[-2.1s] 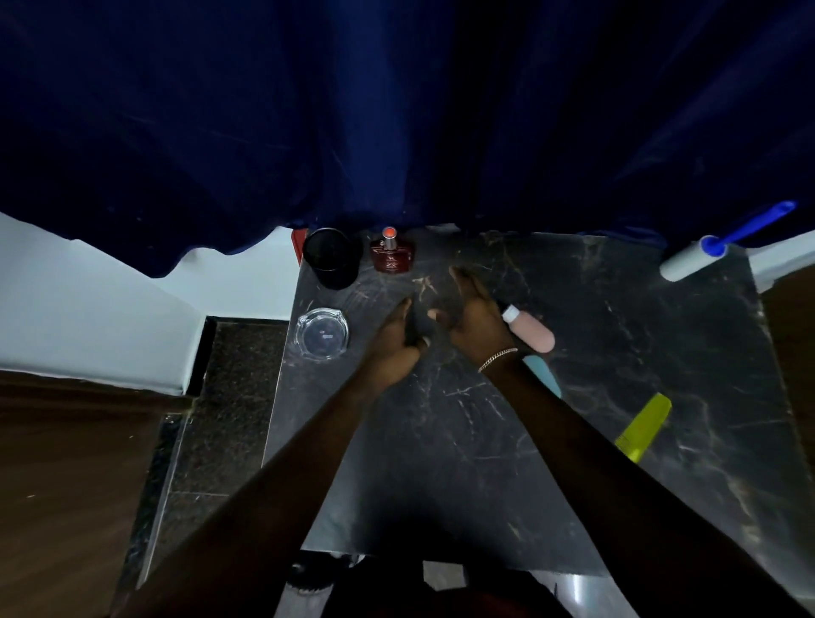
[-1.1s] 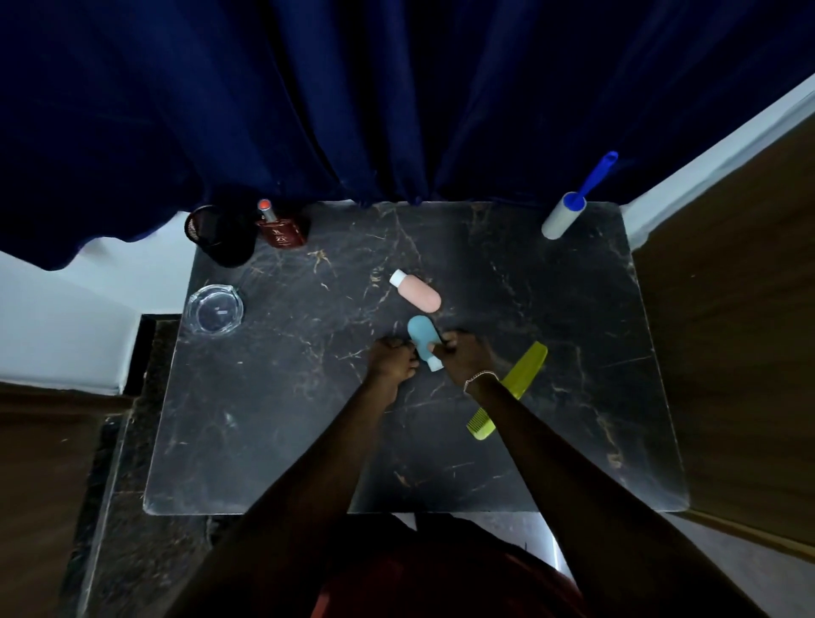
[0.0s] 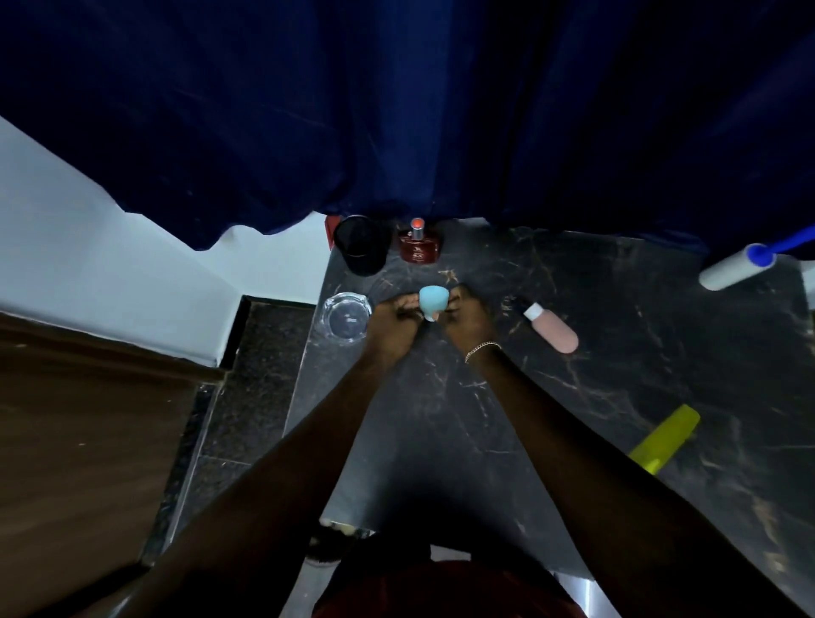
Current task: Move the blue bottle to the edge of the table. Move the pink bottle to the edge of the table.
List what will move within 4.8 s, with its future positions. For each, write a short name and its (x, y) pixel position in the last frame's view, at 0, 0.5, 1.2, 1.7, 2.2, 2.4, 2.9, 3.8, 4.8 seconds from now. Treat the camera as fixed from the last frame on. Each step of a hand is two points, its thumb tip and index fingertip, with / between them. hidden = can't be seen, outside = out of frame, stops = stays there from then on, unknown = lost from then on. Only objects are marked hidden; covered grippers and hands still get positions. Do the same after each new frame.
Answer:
light blue squeeze bottle: (433, 301) (412, 289) stops
pink squeeze bottle: (551, 327) (551, 327) (551, 327) (551, 327) (553, 328) (552, 328) (548, 344) (415, 336) (405, 329)
left hand: (417, 317)/(424, 302) (395, 309)/(402, 289) (395, 320)/(392, 300) (492, 342)/(483, 326) (541, 352)/(544, 341) (545, 350)/(558, 339) (539, 367)/(533, 355) (407, 350)/(403, 346) (392, 350)/(399, 329)
right hand: (436, 318)/(447, 301) (426, 302)/(428, 291) (423, 313)/(432, 285) (524, 337)/(532, 317) (568, 342)/(579, 329) (566, 345)/(570, 336) (566, 361)/(568, 345) (418, 349)/(432, 345) (411, 341)/(409, 322)

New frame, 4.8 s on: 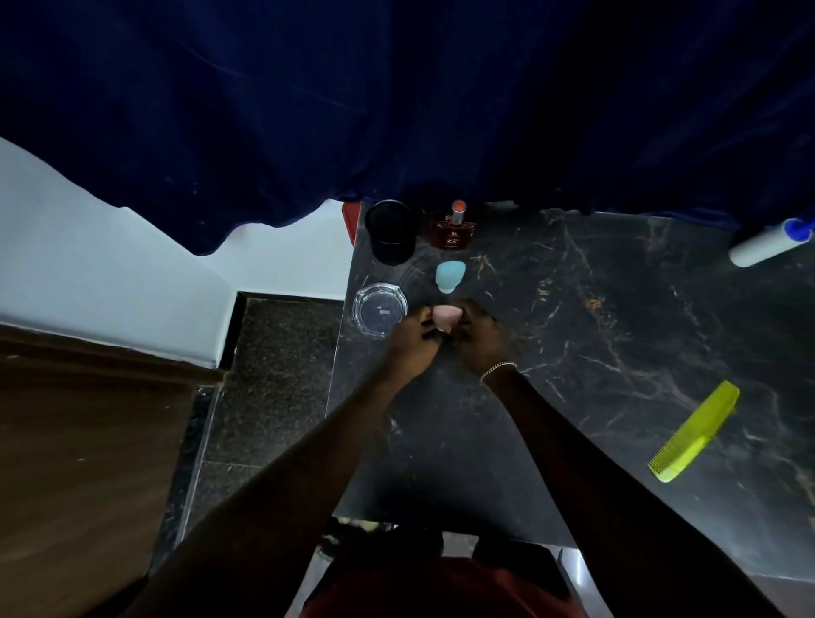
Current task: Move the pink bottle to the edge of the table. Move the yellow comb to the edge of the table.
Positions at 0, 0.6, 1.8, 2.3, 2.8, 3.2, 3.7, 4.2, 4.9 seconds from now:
yellow comb: (694, 432) (694, 432) (694, 432) (694, 432) (694, 432) (711, 426) (706, 420) (709, 425) (655, 374)
left hand: (434, 341)/(438, 319) (436, 348)/(434, 316) (455, 382)/(440, 344) (570, 421)/(554, 377) (671, 459)/(649, 419) (687, 453)/(669, 425) (689, 472)/(671, 422) (690, 465)/(670, 427) (632, 429)/(622, 413)
right hand: (454, 331)/(449, 311) (454, 338)/(456, 315) (488, 360)/(499, 331) (600, 422)/(613, 397) (696, 436)/(728, 431) (702, 438)/(738, 424) (695, 423)/(744, 421) (704, 442)/(713, 429) (642, 397)/(667, 389)

